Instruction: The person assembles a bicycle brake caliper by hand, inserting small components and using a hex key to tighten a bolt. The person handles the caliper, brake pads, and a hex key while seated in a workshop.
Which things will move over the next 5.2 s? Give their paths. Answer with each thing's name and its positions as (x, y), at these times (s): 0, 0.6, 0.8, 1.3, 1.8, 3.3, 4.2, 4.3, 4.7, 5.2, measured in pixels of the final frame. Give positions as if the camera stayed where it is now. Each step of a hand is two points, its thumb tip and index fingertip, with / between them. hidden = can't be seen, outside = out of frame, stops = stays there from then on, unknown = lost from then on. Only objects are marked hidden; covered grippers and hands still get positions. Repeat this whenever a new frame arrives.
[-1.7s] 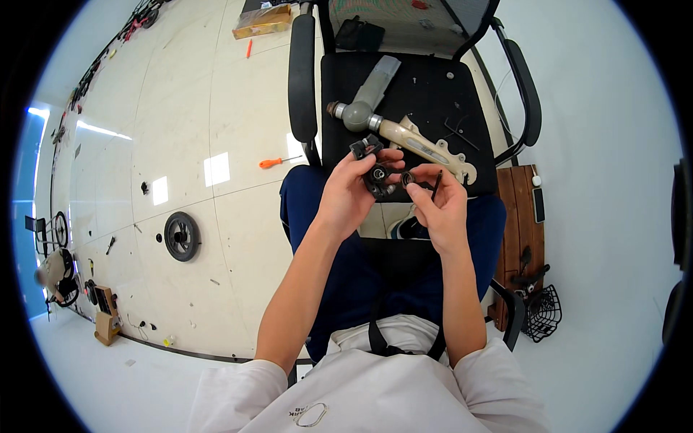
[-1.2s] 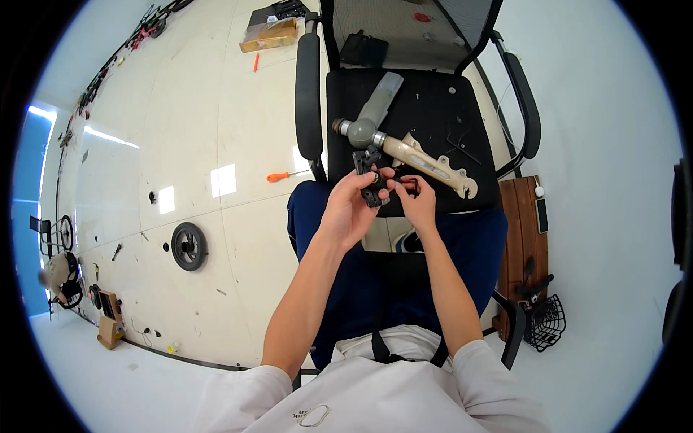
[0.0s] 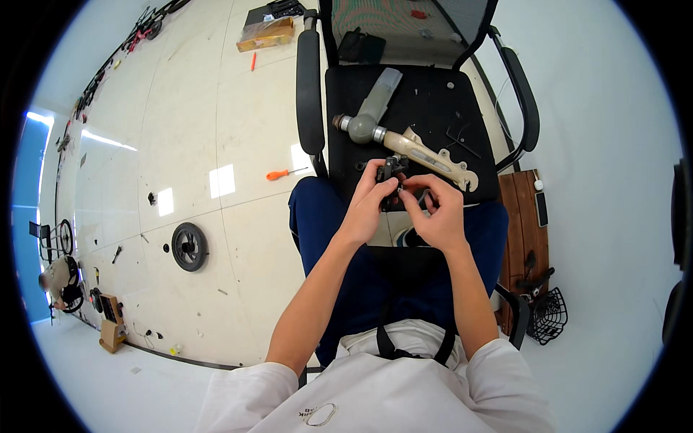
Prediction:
black brake caliper: (391, 179) (390, 184) (390, 185) (382, 193) (387, 203) (396, 196) (393, 203) (395, 204) (398, 207) (407, 221)
short black hex key: (426, 199) (414, 215) (442, 202) (440, 209) (434, 209) (434, 217) (442, 219) (442, 220) (441, 218) (451, 223)
left hand: (392, 177)/(397, 165) (390, 178)/(397, 167) (384, 177)/(399, 166) (363, 176)/(396, 169) (378, 184)/(403, 183) (392, 185)/(398, 176) (385, 185)/(404, 185) (387, 190)/(405, 187) (392, 200)/(402, 193) (400, 230)/(403, 205)
right hand: (407, 196)/(409, 187) (410, 197)/(409, 190) (417, 196)/(417, 187) (407, 203)/(406, 194) (409, 204)/(407, 203) (398, 217)/(405, 202) (410, 212)/(411, 206) (409, 212)/(410, 206) (409, 215)/(410, 211) (442, 231)/(432, 218)

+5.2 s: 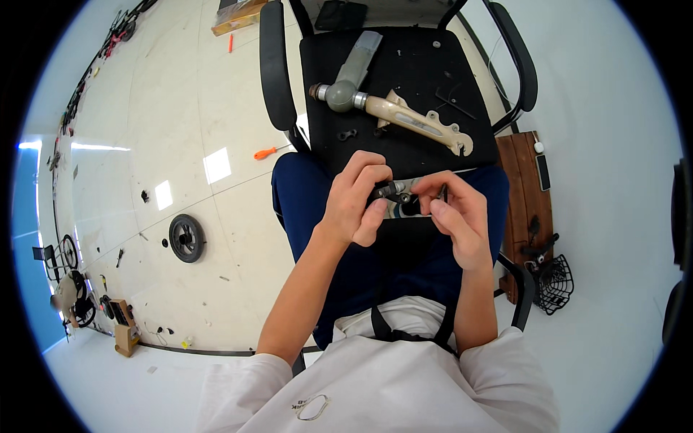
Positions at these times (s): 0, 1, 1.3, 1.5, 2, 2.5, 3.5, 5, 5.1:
black brake caliper: (392, 195) (383, 194) (392, 194) (391, 191) (380, 187) (363, 168) (336, 159) (383, 172) (386, 172)
short black hex key: (442, 195) (422, 180) (414, 171) (414, 168) (470, 145) (398, 136) hidden hidden hidden
long black hex key: (455, 106) (455, 106) (455, 106) (455, 106) (455, 106) (455, 106) (457, 99) (377, 158) (380, 160)
left hand: (384, 205)/(386, 177) (372, 164)/(399, 180) (386, 162)/(407, 177) (382, 156)/(405, 176) (378, 157)/(396, 177) (351, 143)/(373, 151) (336, 144)/(338, 146) (367, 147)/(387, 165) (369, 147)/(389, 167)
right hand: (431, 205)/(419, 191) (418, 185)/(412, 178) (414, 179)/(412, 170) (410, 174)/(409, 170) (472, 151)/(458, 159) (404, 147)/(400, 135) (464, 112)/(464, 107) (396, 156)/(401, 163) (397, 156)/(400, 162)

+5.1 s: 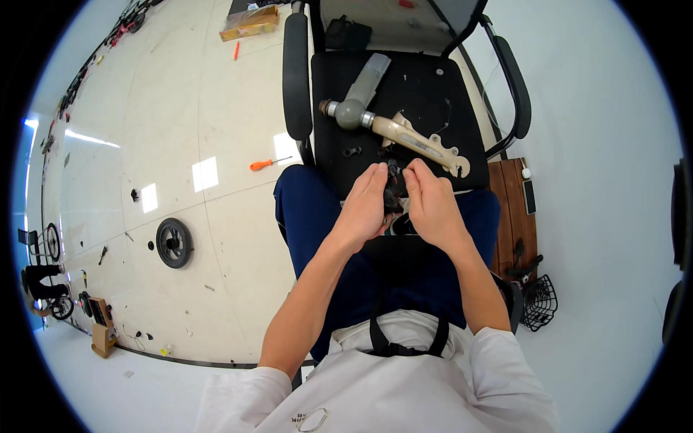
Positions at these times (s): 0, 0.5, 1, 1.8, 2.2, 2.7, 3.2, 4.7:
black brake caliper: (394, 188) (391, 210) (403, 199) (399, 181) (403, 187) (402, 199) (400, 195) (339, 169)
long black hex key: (407, 172) (413, 193) (451, 157) (434, 207) (440, 213) (451, 174) (453, 164) (456, 135)
left hand: (380, 164)/(396, 184) (390, 180)/(402, 212) (395, 169)/(410, 189) (391, 175)/(396, 182) (397, 180)/(402, 188) (398, 189)/(409, 199) (394, 177)/(412, 189) (330, 163)/(337, 158)
right hand: (406, 174)/(407, 179) (412, 205)/(422, 198) (453, 161)/(483, 131) (421, 220)/(418, 196) (426, 234)/(424, 205) (466, 143)/(457, 165) (453, 143)/(440, 155) (354, 163)/(353, 153)

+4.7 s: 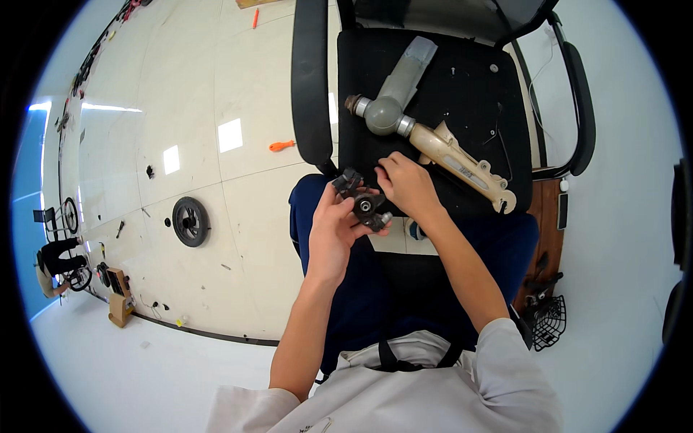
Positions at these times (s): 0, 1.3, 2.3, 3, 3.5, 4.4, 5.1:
black brake caliper: (362, 201) (402, 202) (406, 200) (381, 188) (371, 187) (382, 194) (380, 197)
black caliper lever arm: (378, 170) (423, 214) (430, 223) (424, 177) (418, 180) (422, 175) (419, 173)
left hand: (350, 197)/(360, 183) (412, 210)/(407, 185) (413, 209)/(417, 193) (358, 189)/(375, 170) (367, 185)/(370, 172) (367, 189)/(384, 184) (365, 181)/(384, 187)
right hand: (382, 173)/(382, 160) (424, 213)/(428, 207) (418, 221)/(431, 202) (419, 181)/(427, 171) (409, 179)/(417, 176) (411, 175)/(420, 166) (410, 176)/(418, 166)

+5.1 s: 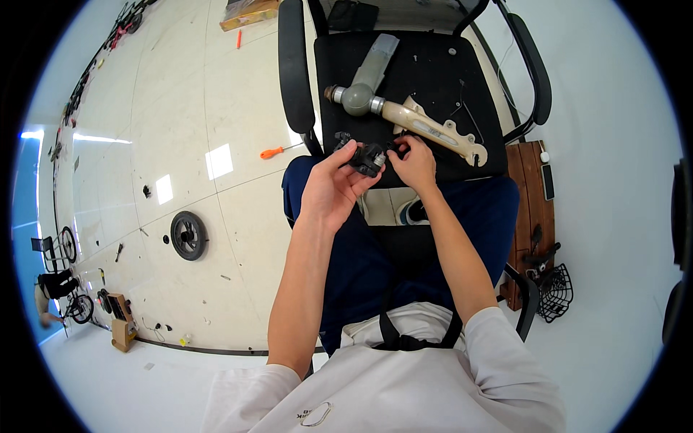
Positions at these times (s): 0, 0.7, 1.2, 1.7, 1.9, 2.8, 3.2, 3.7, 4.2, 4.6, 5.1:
black brake caliper: (362, 155) (358, 146) (357, 149) (354, 146) (354, 146) (357, 142) (347, 141) (350, 139) (351, 137) (351, 137) (343, 141)
black caliper lever arm: (398, 148) (399, 146) (375, 154) (392, 150) (395, 142) (373, 149) (392, 152) (376, 136) (367, 141) (367, 141) (360, 143)
left hand: (347, 141)/(364, 148) (351, 150)/(357, 139) (361, 157)/(353, 148) (350, 148)/(352, 139) (351, 149)/(353, 137) (366, 151)/(364, 139) (343, 139)/(345, 131) (354, 143)/(352, 135) stops
right hand: (391, 153)/(397, 144) (391, 151)/(404, 150) (374, 165)/(369, 146) (386, 154)/(389, 141) (386, 151)/(393, 134) (377, 162)/(378, 139) (388, 159)/(392, 146) (384, 149)/(386, 129) (373, 156)/(373, 134) (373, 154)/(371, 134) (365, 160)/(367, 144)

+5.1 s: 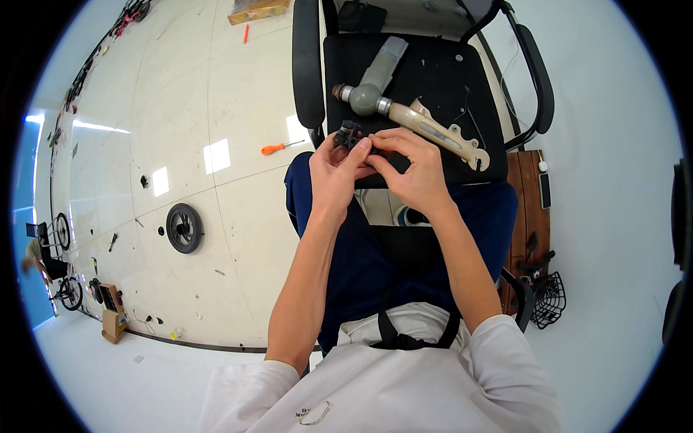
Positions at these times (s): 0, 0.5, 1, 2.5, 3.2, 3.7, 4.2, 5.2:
black brake caliper: (351, 139) (358, 140) (353, 144) (364, 144) (372, 148) (379, 143) (385, 147) (377, 145)
black caliper lever arm: (368, 142) (370, 142) (401, 129) (394, 138) (396, 153) (395, 156) (404, 154) (396, 142)
left hand: (366, 140)/(363, 136) (354, 134)/(364, 131) (354, 140)/(356, 136) (372, 145)/(367, 134) (362, 144)/(373, 137) (380, 144)/(382, 139) (385, 148)/(386, 141) (386, 146)/(385, 142)
right hand: (373, 158)/(375, 143) (376, 153)/(378, 134) (405, 135)/(398, 130) (403, 143)/(393, 139) (392, 163)/(394, 152) (396, 166)/(397, 155) (399, 164)/(402, 157) (406, 154)/(403, 143)

